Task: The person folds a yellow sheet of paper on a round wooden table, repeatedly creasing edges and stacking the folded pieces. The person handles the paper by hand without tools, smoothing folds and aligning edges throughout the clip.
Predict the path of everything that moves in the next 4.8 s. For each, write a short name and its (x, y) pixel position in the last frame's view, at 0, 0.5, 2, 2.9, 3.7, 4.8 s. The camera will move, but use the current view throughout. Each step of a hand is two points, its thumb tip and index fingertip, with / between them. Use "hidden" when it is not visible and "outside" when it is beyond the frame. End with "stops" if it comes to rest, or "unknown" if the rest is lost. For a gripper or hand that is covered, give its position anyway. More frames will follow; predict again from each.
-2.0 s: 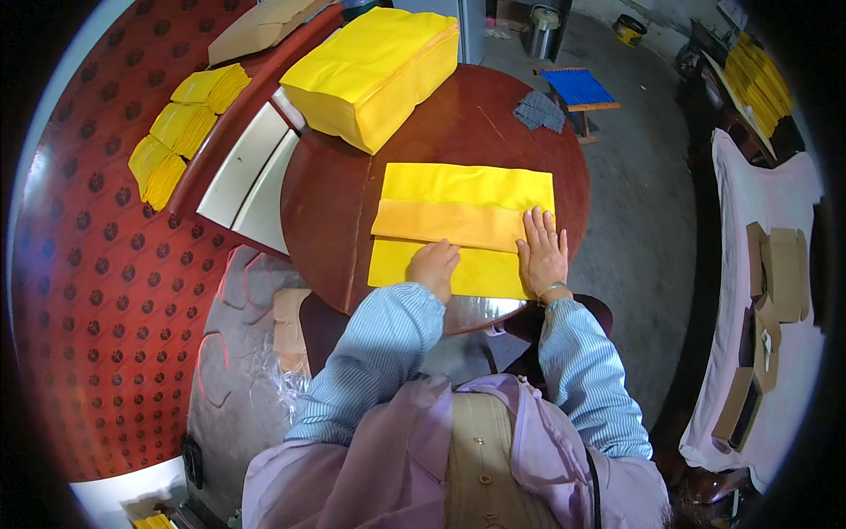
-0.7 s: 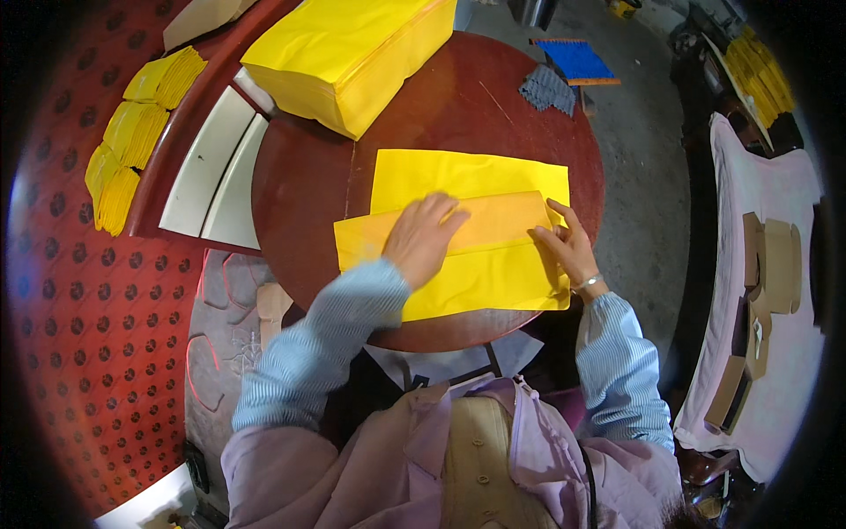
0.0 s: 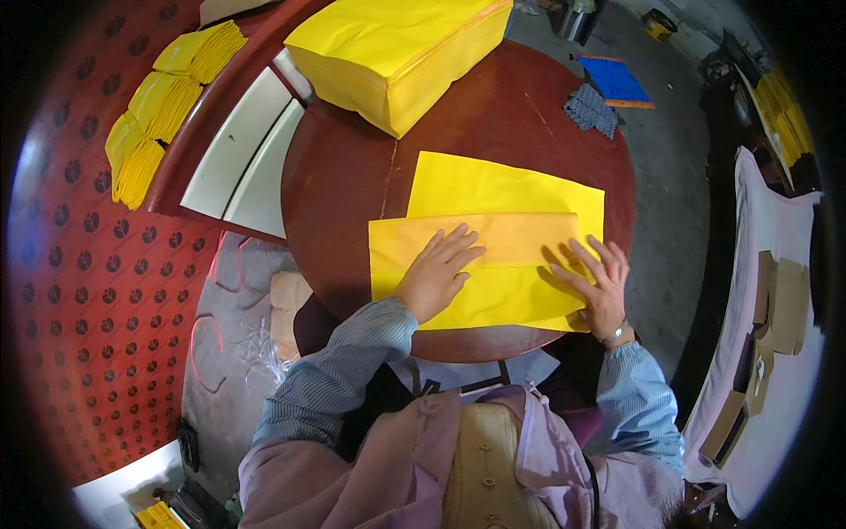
folded yellow paper with orange band: (478, 267) (474, 267) (478, 246) stops
left hand: (464, 276)/(482, 251) (378, 304)/(388, 275) (382, 253)/(370, 242) (387, 260)/(360, 237) (385, 269)/(360, 247) (391, 269)/(367, 249)
right hand: (571, 297)/(560, 266) (572, 284)/(566, 265) (572, 250)/(576, 254) (568, 249)/(581, 260) (570, 253)/(581, 261) (572, 246)/(585, 252)

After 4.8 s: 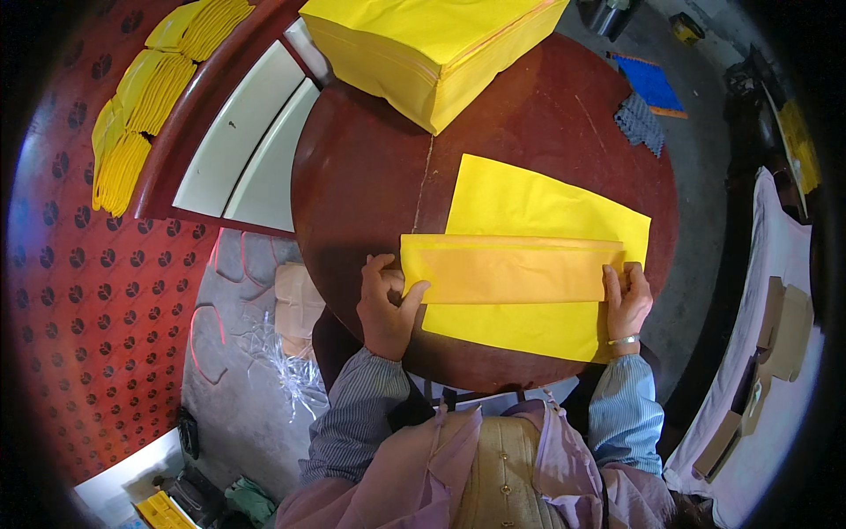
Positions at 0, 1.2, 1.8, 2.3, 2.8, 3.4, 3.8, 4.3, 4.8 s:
left hand: (418, 283)/(392, 260) (427, 279)/(452, 254) (499, 268)/(467, 220) (464, 260)/(440, 217) (483, 297)/(479, 269) (475, 306)/(475, 288) (463, 312)/(471, 287) (464, 311)/(469, 298) (458, 323)/(466, 292)
right hand: (609, 268)/(621, 275) (601, 265)/(613, 269) (508, 279)/(512, 243) (582, 274)/(591, 236) (508, 296)/(513, 267) (502, 306)/(504, 284) (519, 312)/(521, 292) (516, 314)/(513, 295) (517, 320)/(523, 293)

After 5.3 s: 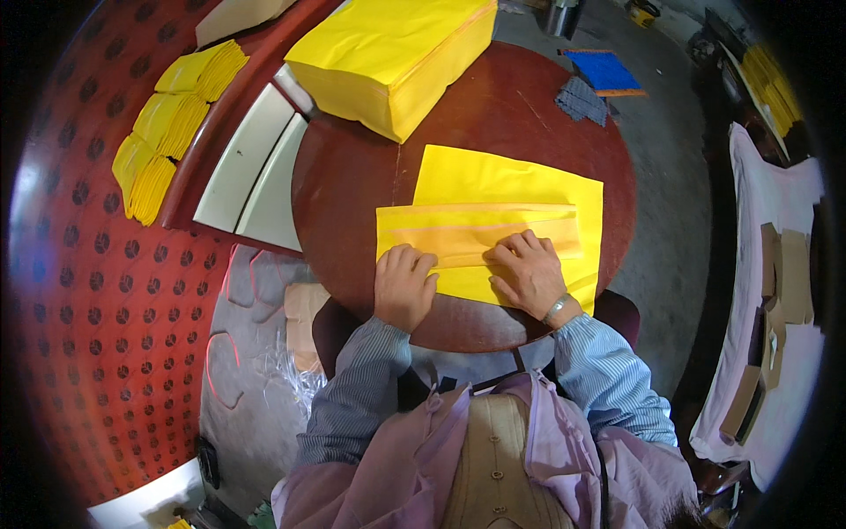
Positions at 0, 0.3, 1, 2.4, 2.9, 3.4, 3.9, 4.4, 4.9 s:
left hand: (433, 276)/(433, 259) (430, 274)/(439, 256) (448, 252)/(440, 248) (412, 255)/(416, 241) (437, 265)/(456, 255) (423, 263)/(427, 264) (402, 265)/(404, 250) (476, 248)/(456, 205) (472, 248)/(452, 207)
right hand: (496, 278)/(494, 259) (533, 277)/(543, 260) (561, 247)/(567, 248) (559, 257)/(564, 252) (491, 273)/(488, 257) (515, 272)/(521, 263) (518, 263)/(520, 254) (525, 263)/(528, 254) (461, 241)/(468, 203)

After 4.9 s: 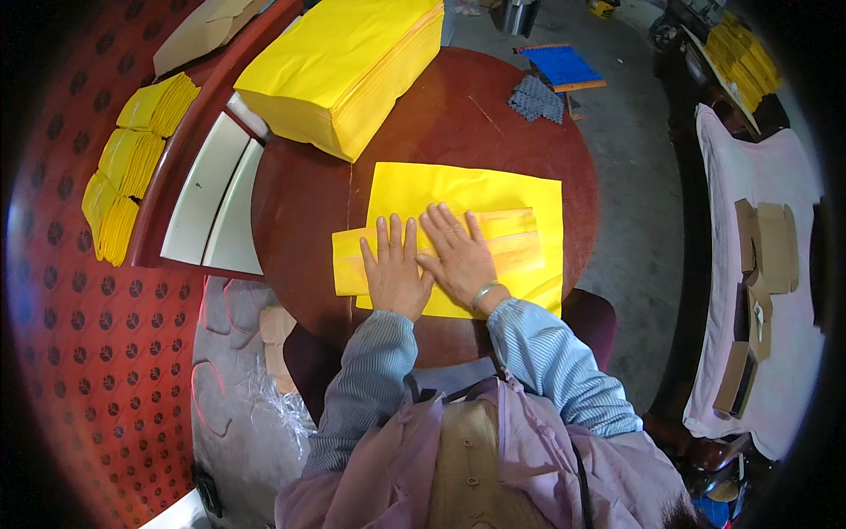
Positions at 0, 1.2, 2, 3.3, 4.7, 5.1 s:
folded yellow paper with orange band: (436, 250) (444, 274) (312, 237) (298, 242) stops
thin stack of flat yellow sheets: (468, 196) (468, 196) (467, 232) (472, 232) (462, 213) (461, 212)
left hand: (433, 260)/(409, 221) (434, 307)/(442, 291) (292, 248)/(271, 238) (457, 317)/(452, 277) (497, 283)/(509, 285) (495, 298)/(505, 291)
right hand: (421, 255)/(425, 216) (497, 269)/(492, 248) (426, 286)/(419, 260) (543, 126)/(548, 111) (541, 292)/(539, 284) (533, 301)/(531, 293)

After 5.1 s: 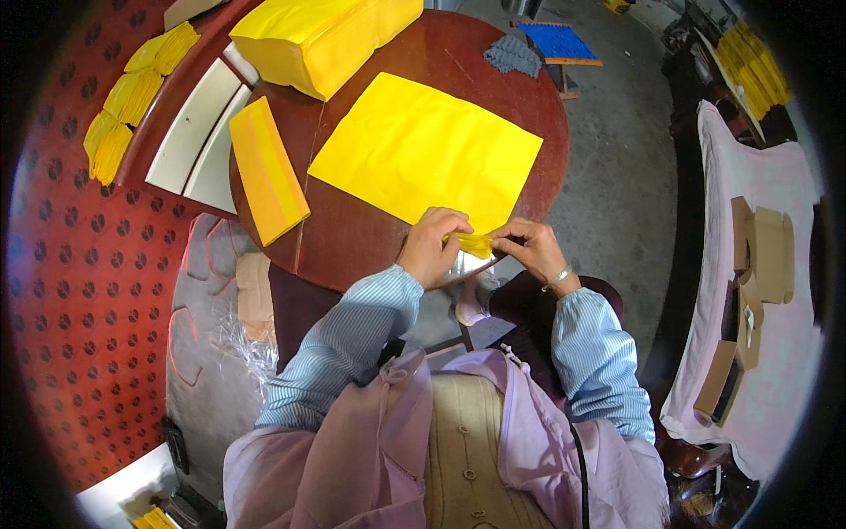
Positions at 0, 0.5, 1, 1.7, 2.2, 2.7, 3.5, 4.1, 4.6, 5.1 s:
gray knitted cloth: (512, 56) (512, 56) (512, 56) (512, 56) (512, 56) (512, 56) (512, 56) (513, 56) (520, 77) (520, 77)
left hand: (451, 237)/(462, 231) (468, 245)/(466, 234) (465, 240)/(461, 236) (463, 244)/(463, 227) (459, 231)/(464, 225) (463, 236)/(459, 229) (462, 247)/(472, 244) (463, 258)/(477, 256) (460, 247)/(471, 245) (464, 245)/(469, 241)
right hand: (493, 246)/(492, 237) (491, 246)/(492, 236) (495, 242)/(498, 235) (488, 234)/(494, 228) (491, 234)/(495, 228) (492, 235)/(496, 231) (509, 203)/(511, 201) (511, 82)/(518, 70) (523, 208)/(522, 199) (496, 256)/(493, 244)

